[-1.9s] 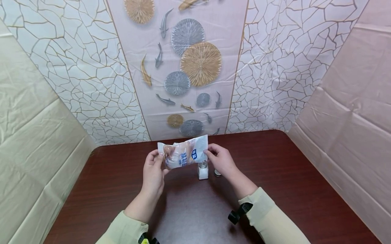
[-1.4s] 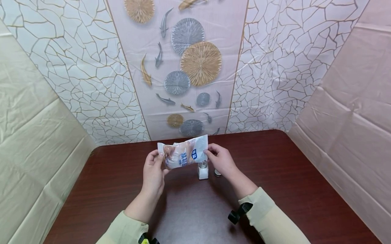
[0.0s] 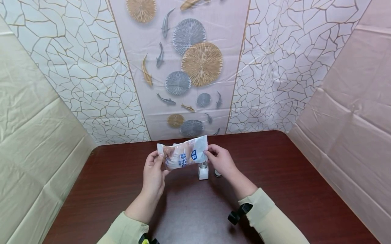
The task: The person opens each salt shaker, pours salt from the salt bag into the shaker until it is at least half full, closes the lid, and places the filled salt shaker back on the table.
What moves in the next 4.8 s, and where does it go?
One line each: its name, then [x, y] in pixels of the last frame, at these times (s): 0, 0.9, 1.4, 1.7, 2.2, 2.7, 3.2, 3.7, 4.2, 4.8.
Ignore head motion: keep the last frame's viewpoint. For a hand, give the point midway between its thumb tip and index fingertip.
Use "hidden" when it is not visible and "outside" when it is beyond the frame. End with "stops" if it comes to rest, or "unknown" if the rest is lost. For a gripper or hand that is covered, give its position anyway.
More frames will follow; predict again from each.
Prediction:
white salt bag with blue print: [184, 153] [184, 153] [184, 153] [184, 153] [183, 153] [183, 154] [182, 154] [181, 155] [179, 157] [175, 159]
left hand: [166, 153] [166, 152] [167, 152] [166, 153] [166, 153] [165, 154] [165, 154] [164, 156] [163, 158] [162, 162]
right hand: [208, 151] [208, 151] [209, 151] [208, 151] [209, 151] [208, 150] [207, 150] [206, 149] [202, 150] [196, 150]

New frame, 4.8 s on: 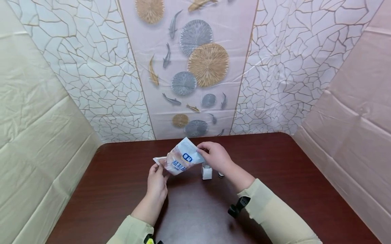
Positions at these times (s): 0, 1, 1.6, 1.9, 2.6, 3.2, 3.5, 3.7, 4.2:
white salt bag with blue print: [180, 159] [173, 164] [170, 167] [168, 167] stops
left hand: [167, 161] [164, 171] [158, 165] [164, 165] [163, 167] stops
right hand: [200, 150] [185, 152] [178, 153] [174, 153] [176, 155] [181, 164] stops

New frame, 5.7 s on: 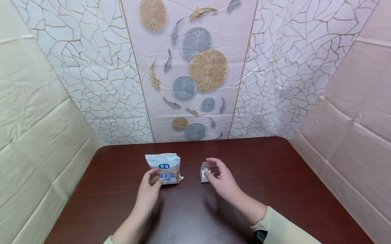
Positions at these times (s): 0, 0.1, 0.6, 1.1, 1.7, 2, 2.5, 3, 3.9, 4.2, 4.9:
left hand: [166, 173] [168, 174] [189, 179] [200, 174] [204, 170] [208, 170] stops
right hand: [209, 165] [211, 165] [221, 168] [224, 169] [224, 169] [223, 169] [222, 171] [220, 173] [220, 174] [220, 174] [218, 168]

